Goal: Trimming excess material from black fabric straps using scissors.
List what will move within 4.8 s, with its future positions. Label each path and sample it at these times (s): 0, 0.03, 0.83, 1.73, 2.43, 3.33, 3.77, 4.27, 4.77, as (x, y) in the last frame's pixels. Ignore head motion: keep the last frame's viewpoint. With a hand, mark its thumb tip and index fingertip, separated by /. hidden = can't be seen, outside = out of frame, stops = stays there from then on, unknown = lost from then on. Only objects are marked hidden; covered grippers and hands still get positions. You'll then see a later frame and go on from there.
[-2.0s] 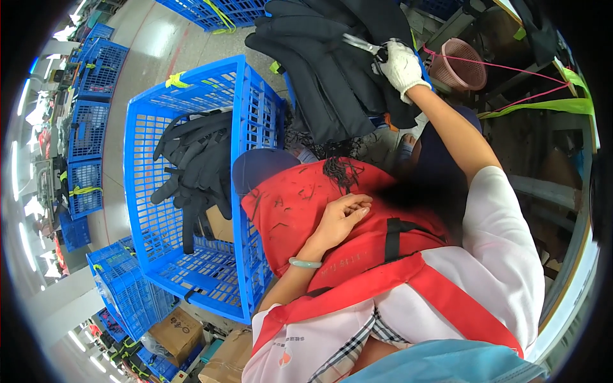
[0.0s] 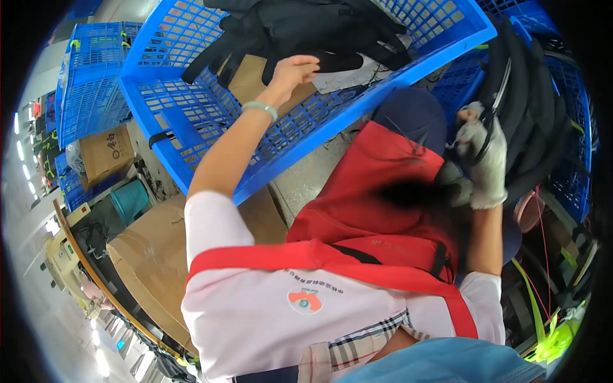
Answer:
black-handled metal scissors: (494, 110) (484, 109) (494, 132) (486, 117) (485, 114) (474, 106) (485, 112) (486, 118) (477, 102)
bunch of black fabric straps: (283, 36) (283, 36) (317, 44) (285, 51) (306, 90) (309, 51) (368, 24) (368, 24) hidden
bunch of black fabric straps: (330, 11) (330, 11) (330, 11) (330, 11) (330, 11) (330, 11) (359, 8) (339, 22) (335, 66)
left hand: (321, 71)/(325, 70) (312, 68)/(315, 67) (316, 6)/outside (280, 37)/(256, 28) (306, 101)/(297, 105) (316, 37)/(318, 39) (376, 5)/(376, 3) (341, 16)/(339, 15) (341, 84)/(329, 80)
right hand: (475, 117)/(472, 111) (460, 121)/(458, 114) (482, 137)/(476, 133) (467, 121)/(462, 123) (468, 117)/(463, 119) (457, 110)/(453, 112) (474, 117)/(460, 124) (456, 123)/(458, 125) (459, 110)/(456, 109)

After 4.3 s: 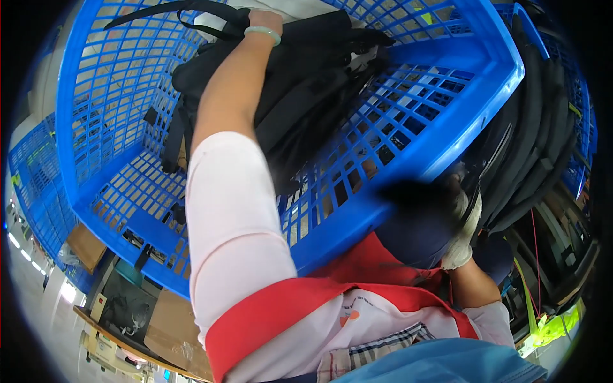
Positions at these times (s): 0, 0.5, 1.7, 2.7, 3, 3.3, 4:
black-handled metal scissors: (486, 173) (478, 159) (471, 241) (428, 332) (422, 333) (422, 321) (411, 321)
bunch of black fabric straps: (273, 43) (285, 140) (258, 265) stops
black padded fabric strap: hidden hidden (194, 220) (360, 358) (364, 355) (370, 354) (381, 355)
left hand: (275, 25)/(272, 22) (298, 144)/(281, 136) (188, 230)/(188, 217) (376, 347)/(380, 346) (376, 349)/(380, 347) (380, 348)/(383, 347) (388, 347)/(395, 348)
right hand: (448, 180)/(450, 183) (453, 171)/(449, 167) (447, 247)/(451, 244) (398, 338)/(408, 329) (395, 341)/(408, 328) (406, 334)/(425, 313) (395, 338)/(413, 311)

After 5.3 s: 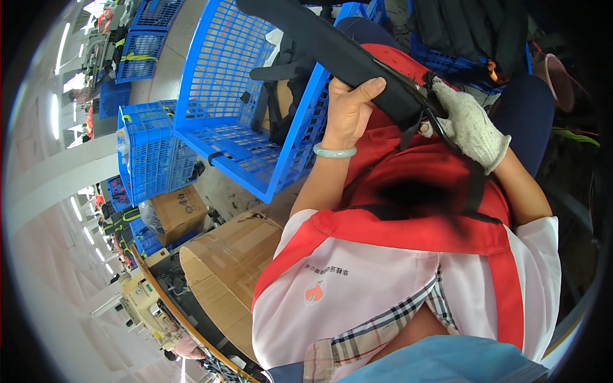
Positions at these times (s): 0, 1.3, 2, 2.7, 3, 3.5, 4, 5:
black-handled metal scissors: (420, 99) (416, 95) (418, 99) (421, 99) (423, 102) (424, 97) (421, 90) (417, 83)
black padded fabric strap: (340, 57) (349, 67) (351, 69) (353, 69) (354, 69) (349, 62) (344, 55) (348, 47)
left hand: (380, 85)/(373, 66) (371, 76)/(363, 62) (375, 82)/(369, 66) unknown
right hand: (420, 126)/(429, 97) (414, 122)/(426, 99) (420, 133)/(428, 91) (423, 132)/(434, 99) (423, 131)/(434, 99) (419, 124)/(433, 100) (425, 115)/(430, 91) (416, 106)/(421, 79)

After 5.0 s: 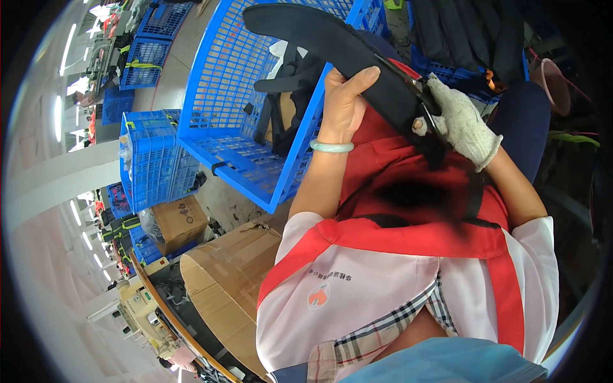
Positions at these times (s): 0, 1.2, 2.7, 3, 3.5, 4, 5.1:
black-handled metal scissors: (418, 94) (422, 86) (421, 90) (422, 86) (425, 76) (428, 79) (435, 81)
black padded fabric strap: (352, 59) (366, 49) (363, 50) (363, 49) (358, 39) (368, 43) (372, 40)
left hand: (375, 76)/(369, 61) (381, 61)/(374, 44) (380, 57)/(370, 43) (383, 61)/(375, 47) (387, 54)/(378, 37) (386, 53)/(378, 39) (390, 54)/(378, 34)
right hand: (417, 117)/(421, 90) (421, 122)/(426, 80) (420, 135)/(429, 74) (419, 123)/(429, 81) (417, 112)/(426, 70) (422, 117)/(431, 65) (427, 109)/(433, 72)

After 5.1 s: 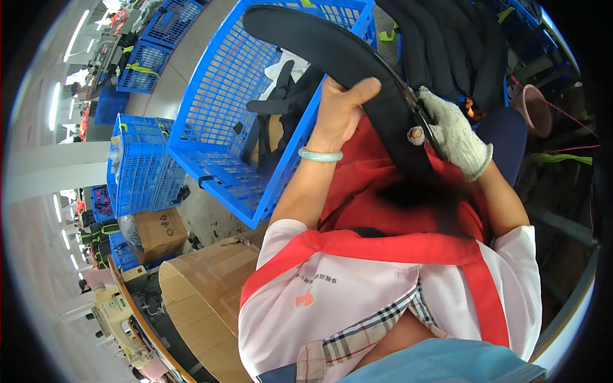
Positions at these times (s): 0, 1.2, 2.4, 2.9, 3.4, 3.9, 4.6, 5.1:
black-handled metal scissors: (416, 107) (417, 97) (420, 85) (425, 86) (433, 91) (465, 57) (432, 96) (413, 93)
black padded fabric strap: (362, 69) (366, 67) (362, 43) (367, 50) (383, 61) (413, 60) (378, 152) (363, 145)
left hand: (376, 81)/(368, 63) (371, 65)/(362, 50) (386, 62)/(377, 41) (383, 59)/(374, 40) (406, 81)/(399, 61) (437, 88)/(437, 72) (389, 134)/(381, 136) (375, 102)/(377, 95)
right hand: (407, 132)/(414, 99) (413, 138)/(423, 94) (414, 125)/(428, 83) (416, 117)/(429, 74) (421, 120)/(433, 80) (440, 61)/(447, 37) (407, 113)/(415, 112) (403, 115)/(418, 106)

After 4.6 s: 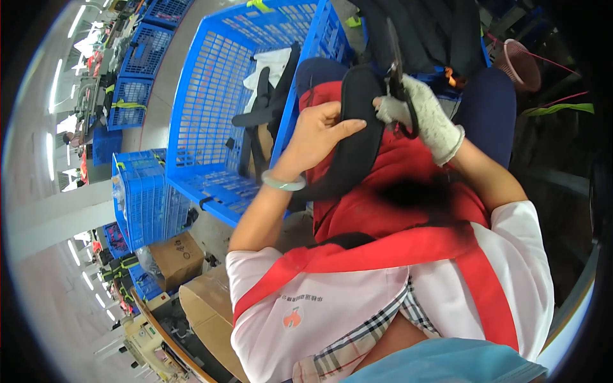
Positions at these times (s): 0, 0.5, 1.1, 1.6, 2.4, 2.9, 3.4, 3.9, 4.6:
black-handled metal scissors: (397, 79) (378, 80) (362, 113) (359, 114) (376, 110) (385, 113) (413, 118) (429, 122) (456, 118)
black padded fabric strap: (354, 148) (335, 146) (329, 140) (330, 143) (337, 141) (341, 146) (356, 152) (367, 158) (382, 167)
left hand: (361, 128)/(355, 132) (338, 100)/(340, 92) (321, 94)/(321, 86) (315, 95)/(315, 88) (333, 95)/(330, 86) (340, 100)/(340, 90) (370, 117)/(368, 106) (387, 130)/(388, 117) (410, 151)/(412, 137)
right hand: (375, 102)/(384, 100) (371, 105)/(386, 93) (360, 156)/(371, 110) (357, 143)/(363, 128) (380, 119)/(376, 120) (384, 147)/(388, 132) (415, 154)/(420, 126) (432, 161)/(439, 128) (471, 158)/(467, 117)

